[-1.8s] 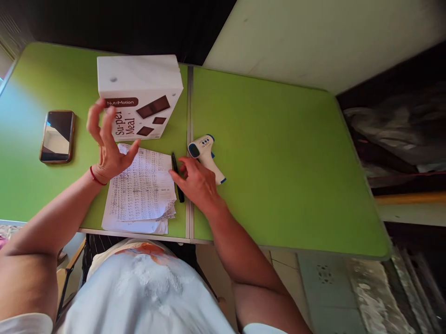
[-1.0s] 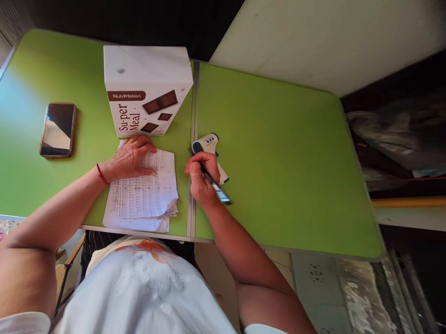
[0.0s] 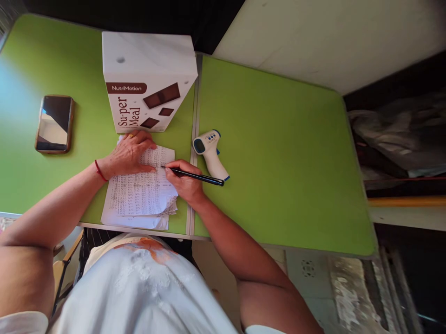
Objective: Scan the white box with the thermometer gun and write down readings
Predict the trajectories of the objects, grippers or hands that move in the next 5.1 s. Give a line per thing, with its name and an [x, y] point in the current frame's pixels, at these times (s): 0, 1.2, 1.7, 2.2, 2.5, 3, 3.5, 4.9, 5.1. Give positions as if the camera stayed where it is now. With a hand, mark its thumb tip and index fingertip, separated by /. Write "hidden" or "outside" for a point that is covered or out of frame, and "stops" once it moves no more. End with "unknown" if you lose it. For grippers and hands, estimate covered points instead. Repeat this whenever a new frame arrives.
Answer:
white Super Meal box: [148, 82] [148, 82] [148, 82] [148, 82] [148, 82] [148, 82] [142, 85] [167, 109] [169, 109]
white and blue thermometer gun: [210, 152] [210, 152] [210, 152] [210, 152] [210, 152] [210, 152] [207, 146] [178, 167] [178, 167]
black pen: [194, 176] [196, 175] [195, 175] [195, 175] [195, 175] [185, 174] [178, 176] stops
left hand: [154, 171]/[155, 150] [154, 171]/[154, 149] [155, 171]/[154, 149] [154, 171]/[154, 150] [155, 171]/[154, 149] [135, 133]/[115, 109] [134, 129]/[117, 96] [150, 142]/[140, 122] [150, 143]/[140, 123]
right hand: [166, 169]/[163, 170] [167, 169]/[165, 169] [167, 169]/[166, 170] [167, 170]/[166, 171] [168, 168]/[167, 170] [181, 160]/[171, 152] [195, 152]/[207, 138] [161, 173]/[158, 167] [158, 173]/[157, 170]

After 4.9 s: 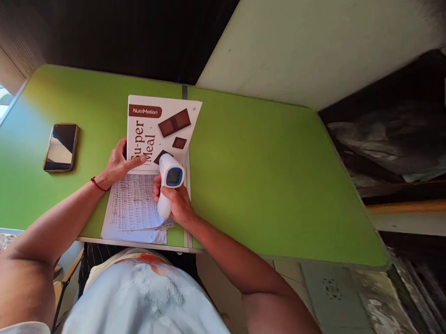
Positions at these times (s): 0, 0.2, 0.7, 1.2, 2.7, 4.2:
white Super Meal box: [160, 132] [162, 131] [161, 131] [160, 131] [132, 110] [136, 107]
white and blue thermometer gun: [169, 180] [168, 180] [168, 179] [168, 179] [192, 163] [196, 167]
black pen: [176, 190] [176, 190] [176, 190] [176, 190] [176, 190] [196, 189]
left hand: [147, 160]/[138, 143] [147, 160]/[138, 143] [146, 160]/[139, 143] [147, 159]/[138, 143] [132, 146]/[115, 115] [152, 180]/[150, 160]
right hand: [158, 187]/[155, 181] [154, 187]/[154, 185] [155, 186]/[156, 188] [155, 188]/[156, 189] [186, 172]/[190, 164] [167, 183]/[171, 185]

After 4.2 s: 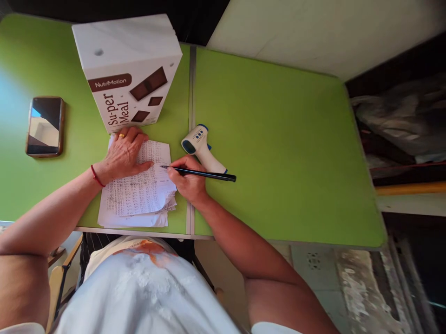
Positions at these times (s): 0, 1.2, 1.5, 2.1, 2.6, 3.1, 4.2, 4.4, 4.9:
white Super Meal box: [128, 72] [128, 72] [128, 72] [128, 72] [128, 72] [128, 72] [146, 59] [148, 79] [161, 93]
white and blue thermometer gun: [201, 148] [201, 148] [201, 148] [201, 148] [201, 148] [201, 148] [180, 162] [177, 163] [171, 163]
black pen: [199, 173] [194, 172] [194, 174] [195, 173] [195, 173] [183, 175] hidden hidden hidden
left hand: [150, 164]/[148, 141] [150, 164]/[149, 142] [150, 164]/[148, 142] [150, 164]/[148, 142] [149, 164]/[149, 142] [151, 161]/[149, 143] [137, 124]/[97, 79] [136, 126]/[89, 75] [137, 133]/[123, 113]
right hand: [167, 168]/[172, 170] [166, 165]/[168, 169] [165, 167]/[167, 170] [167, 166]/[169, 169] [168, 165]/[170, 169] [175, 162]/[167, 160] unknown

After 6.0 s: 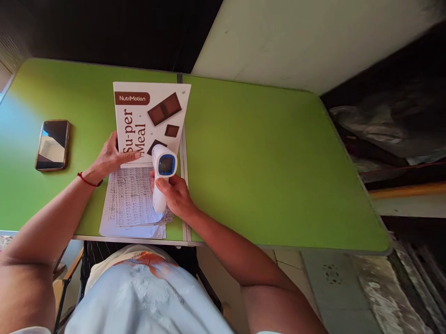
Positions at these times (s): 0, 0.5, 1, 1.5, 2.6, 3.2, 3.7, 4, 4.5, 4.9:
white Super Meal box: [149, 122] [150, 121] [150, 121] [150, 121] [118, 101] [122, 103] stops
white and blue thermometer gun: [162, 171] [162, 171] [162, 171] [161, 172] [189, 157] stops
black pen: hidden hidden hidden hidden [173, 183] [179, 177] [200, 184] [198, 177] [196, 179] [195, 180]
stack of written paper sheets: [135, 199] [135, 199] [135, 199] [135, 199] [135, 199] [137, 196] [140, 184] stops
left hand: [141, 157]/[136, 137] [140, 159]/[134, 135] [139, 158]/[133, 135] [142, 156]/[138, 139] [117, 130]/[90, 101] [154, 212]/[162, 173] [156, 227]/[164, 199] [163, 227]/[162, 203] [159, 224]/[159, 192] [158, 224]/[158, 191]
right hand: [154, 178]/[153, 184] [154, 179]/[153, 183] [153, 179]/[153, 183] [153, 179]/[152, 182] [185, 166]/[193, 158] [177, 175]/[169, 166] [185, 170]/[185, 163] [175, 167]/[168, 165] [168, 174]/[170, 174] [166, 174]/[167, 177]

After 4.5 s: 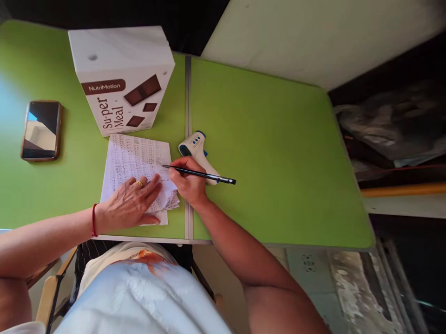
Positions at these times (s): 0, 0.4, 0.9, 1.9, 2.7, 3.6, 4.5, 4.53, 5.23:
black pen: [199, 174] [198, 175] [194, 177] [200, 177] [195, 178] [198, 178] [200, 177] [202, 177] [173, 180]
left hand: [158, 220]/[158, 187] [157, 220]/[157, 186] [157, 220]/[159, 186] [158, 204]/[156, 186] [155, 202]/[156, 184] stops
right hand: [170, 168]/[172, 168] [168, 168]/[168, 171] [165, 170]/[164, 172] [167, 169]/[167, 171] [165, 170]/[165, 173] [167, 170]/[167, 173] [169, 168]/[169, 170] [170, 167]/[169, 169] [186, 160]/[199, 144]

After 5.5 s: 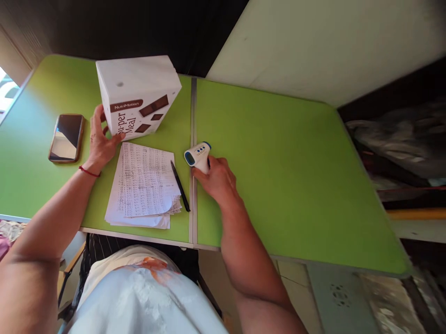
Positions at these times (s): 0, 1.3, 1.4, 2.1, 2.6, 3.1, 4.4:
white Super Meal box: [137, 96] [159, 122] [160, 123] [158, 122] [159, 122] [160, 123] [126, 96]
white and blue thermometer gun: [199, 158] [170, 172] [170, 173] [170, 173] [170, 174] [171, 174] [202, 155]
left hand: [125, 134]/[100, 103] [143, 152]/[139, 138] [144, 152]/[139, 138] [144, 151]/[140, 136] [144, 152]/[140, 137] [143, 153]/[138, 137] [120, 132]/[91, 105]
right hand: [193, 168]/[200, 163] [160, 179]/[159, 182] [161, 179]/[159, 182] [162, 177]/[159, 182] [162, 178]/[160, 183] [161, 179]/[160, 184] [195, 164]/[207, 156]

